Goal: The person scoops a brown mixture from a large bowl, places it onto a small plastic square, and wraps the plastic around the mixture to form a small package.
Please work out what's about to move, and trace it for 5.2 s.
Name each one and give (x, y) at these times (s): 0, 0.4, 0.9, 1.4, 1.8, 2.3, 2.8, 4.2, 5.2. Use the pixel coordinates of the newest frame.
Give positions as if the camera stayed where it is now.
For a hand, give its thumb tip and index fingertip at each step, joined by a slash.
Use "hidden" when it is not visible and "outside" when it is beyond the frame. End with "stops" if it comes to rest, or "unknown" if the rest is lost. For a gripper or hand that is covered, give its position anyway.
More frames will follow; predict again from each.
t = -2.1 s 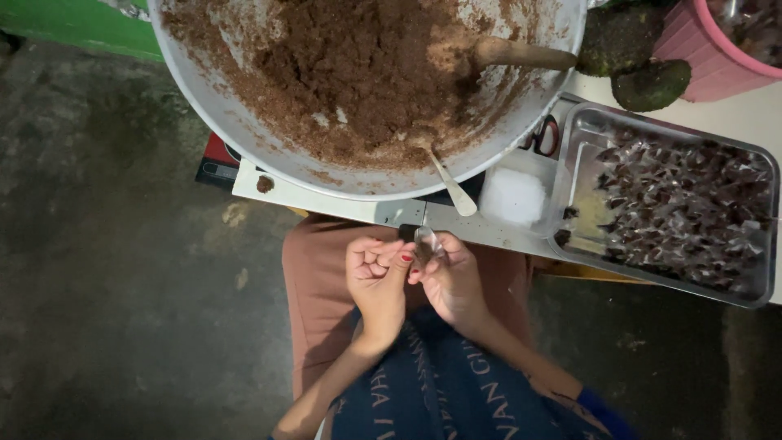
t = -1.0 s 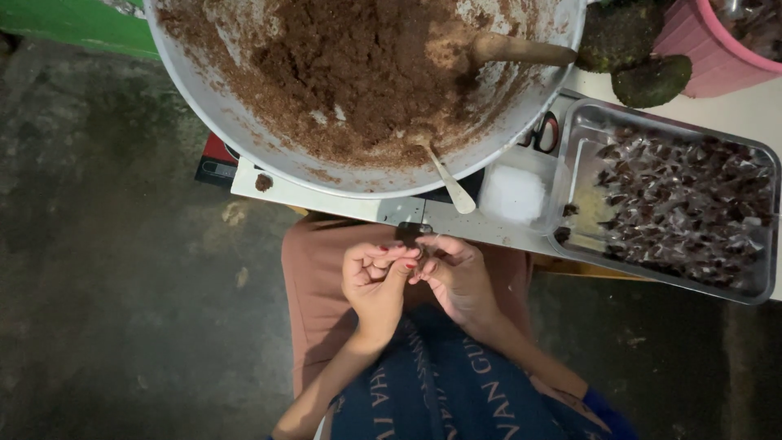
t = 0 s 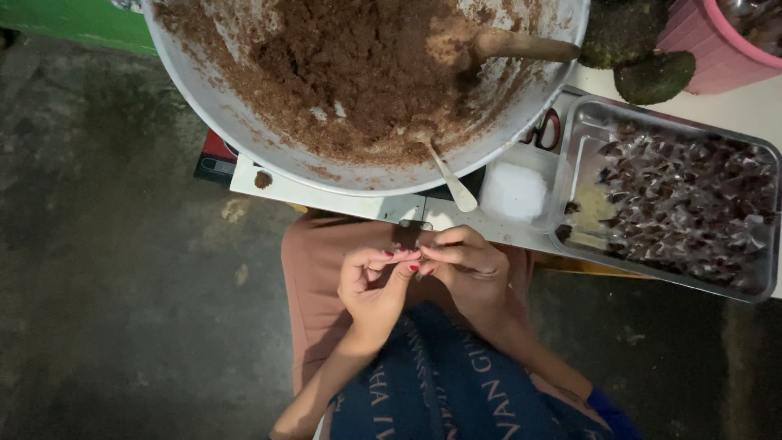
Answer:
left hand: (408, 265)/(386, 256) (413, 267)/(388, 256) (417, 262)/(413, 253) (416, 260)/(414, 255) (413, 265)/(391, 251) (410, 264)/(393, 267) (415, 254)/(398, 239) (422, 262)/(424, 253) (431, 263)/(412, 250)
right hand: (425, 263)/(424, 249) (427, 262)/(426, 250) (427, 265)/(426, 252) (425, 262)/(427, 251) (427, 266)/(428, 260) (424, 265)/(427, 259) (442, 254)/(428, 247) (431, 261)/(432, 254) (437, 248)/(440, 238)

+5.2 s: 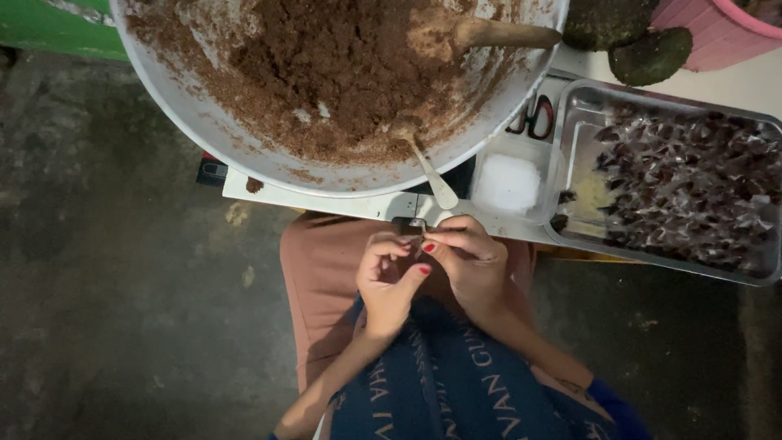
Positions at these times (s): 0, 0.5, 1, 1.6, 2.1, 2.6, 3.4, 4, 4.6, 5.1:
small plastic-wrapped brown sweet: (418, 244) (416, 242) (424, 246) (424, 251) (424, 252) (425, 244) (555, 179) (574, 196) stops
left hand: (422, 260)/(403, 248) (408, 251)/(405, 244) (420, 257)/(418, 248) (420, 259)/(417, 250) (421, 259)/(420, 249) (413, 250)/(402, 226) (475, 235)/(475, 225) (494, 233)/(501, 229) (468, 229)/(475, 226) (466, 221)/(470, 211)
right hand: (428, 244)/(430, 235) (437, 246)/(435, 219) (434, 248)/(431, 241) (429, 257)/(430, 249) (429, 258)/(431, 249) (447, 251)/(436, 235) (557, 178)/(560, 173) (594, 174)/(602, 174) (508, 194)/(506, 192) (489, 197)/(493, 177)

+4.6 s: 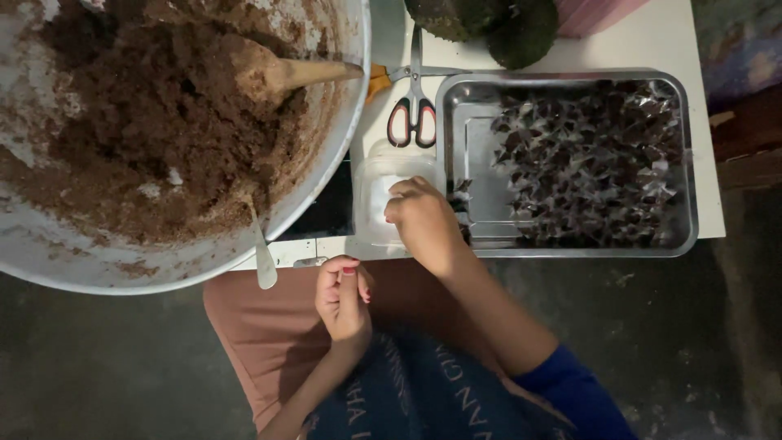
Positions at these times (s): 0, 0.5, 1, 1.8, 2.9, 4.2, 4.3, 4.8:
clear plastic square for wrapping brown mixture: hidden (380, 213) (360, 242) (289, 299) (266, 273) (260, 281) (260, 280) (253, 285)
metal spoon: (259, 238) (259, 238) (259, 238) (242, 238) (254, 228) (245, 298) (254, 285) (266, 239)
left hand: (349, 269)/(356, 265) (344, 262)/(346, 251) (350, 255)/(347, 241) (258, 288)/(274, 283) (242, 286)/(251, 258) (236, 296)/(249, 272) stops
right hand: (395, 217)/(391, 216) (375, 225)/(374, 203) (369, 236)/(360, 204) (268, 270)/(241, 253) (280, 221)/(266, 220) (295, 309)/(295, 288) (310, 286)/(306, 271) (320, 250)/(305, 244)

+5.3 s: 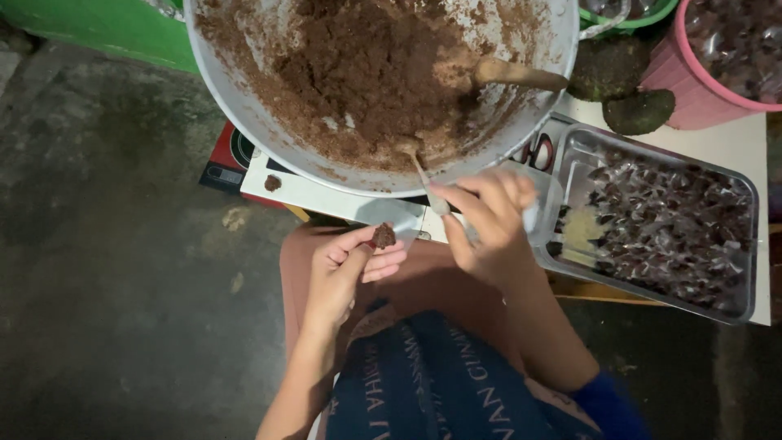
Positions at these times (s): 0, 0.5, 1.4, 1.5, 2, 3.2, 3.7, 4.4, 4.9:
clear plastic square for wrapping brown mixture: (386, 237) (405, 257) (414, 263) (414, 265) (413, 274) (419, 269) (419, 267) (414, 272) (420, 269)
left hand: (365, 243)/(384, 228) (381, 257)/(399, 249) (404, 260)/(417, 250) (405, 263)/(418, 252) (419, 294)/(415, 234) (412, 269)/(421, 242) (413, 271)/(424, 251) (421, 282)/(406, 225) (416, 281)/(402, 221)
right hand: (448, 216)/(437, 192) (434, 260)/(430, 256) (429, 267)/(427, 241) (429, 266)/(430, 235) (423, 269)/(422, 237) (431, 273)/(433, 266) (429, 269)/(432, 262) (423, 272)/(421, 258) (428, 265)/(424, 261)

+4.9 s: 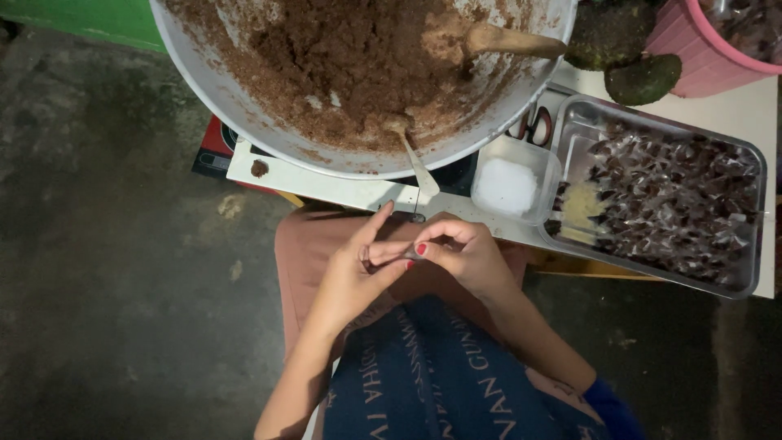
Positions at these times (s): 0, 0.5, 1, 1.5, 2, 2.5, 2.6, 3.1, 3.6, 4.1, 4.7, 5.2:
clear plastic square for wrapping brown mixture: (412, 253) (417, 252) (417, 252) (419, 249) (412, 242) (416, 245) (416, 245) (416, 248) (410, 247) (406, 247) (394, 232) (386, 237)
left hand: (408, 265)/(391, 203) (404, 263)/(392, 206) (408, 257)/(408, 228) (413, 250)/(413, 241) (410, 259)/(407, 251) (411, 258)/(409, 254) (416, 260)/(413, 254) (421, 257)/(394, 266) (410, 254)/(396, 262) (406, 255)/(391, 255) (394, 241)/(366, 238) (367, 237)/(354, 209)
right hand: (420, 248)/(416, 244) (426, 244)/(422, 243) (422, 249)/(422, 243) (424, 250)/(425, 248) (430, 244)/(430, 239) (429, 245)/(428, 243) (427, 246)/(426, 243) (425, 250)/(426, 250) (418, 249)/(416, 244) (414, 248)/(413, 243) (403, 232)/(400, 227) (397, 235)/(396, 230)

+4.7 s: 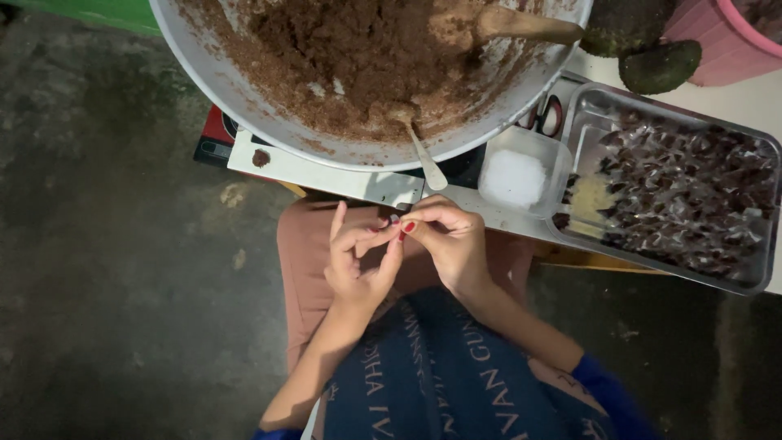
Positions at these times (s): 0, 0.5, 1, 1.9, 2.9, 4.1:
clear plastic square for wrapping brown mixture: (398, 225) (390, 230) (395, 233) (389, 253) (399, 226) (406, 230)
left hand: (398, 235)/(369, 231) (370, 230)/(357, 202) (382, 233)/(374, 207) (386, 256)/(375, 194) (393, 241)/(378, 226) (394, 234)/(394, 226)
right hand: (407, 225)/(404, 220) (401, 228)/(400, 223) (401, 231)/(400, 225) (389, 252)/(390, 245) (405, 219)/(403, 213) (411, 232)/(400, 220)

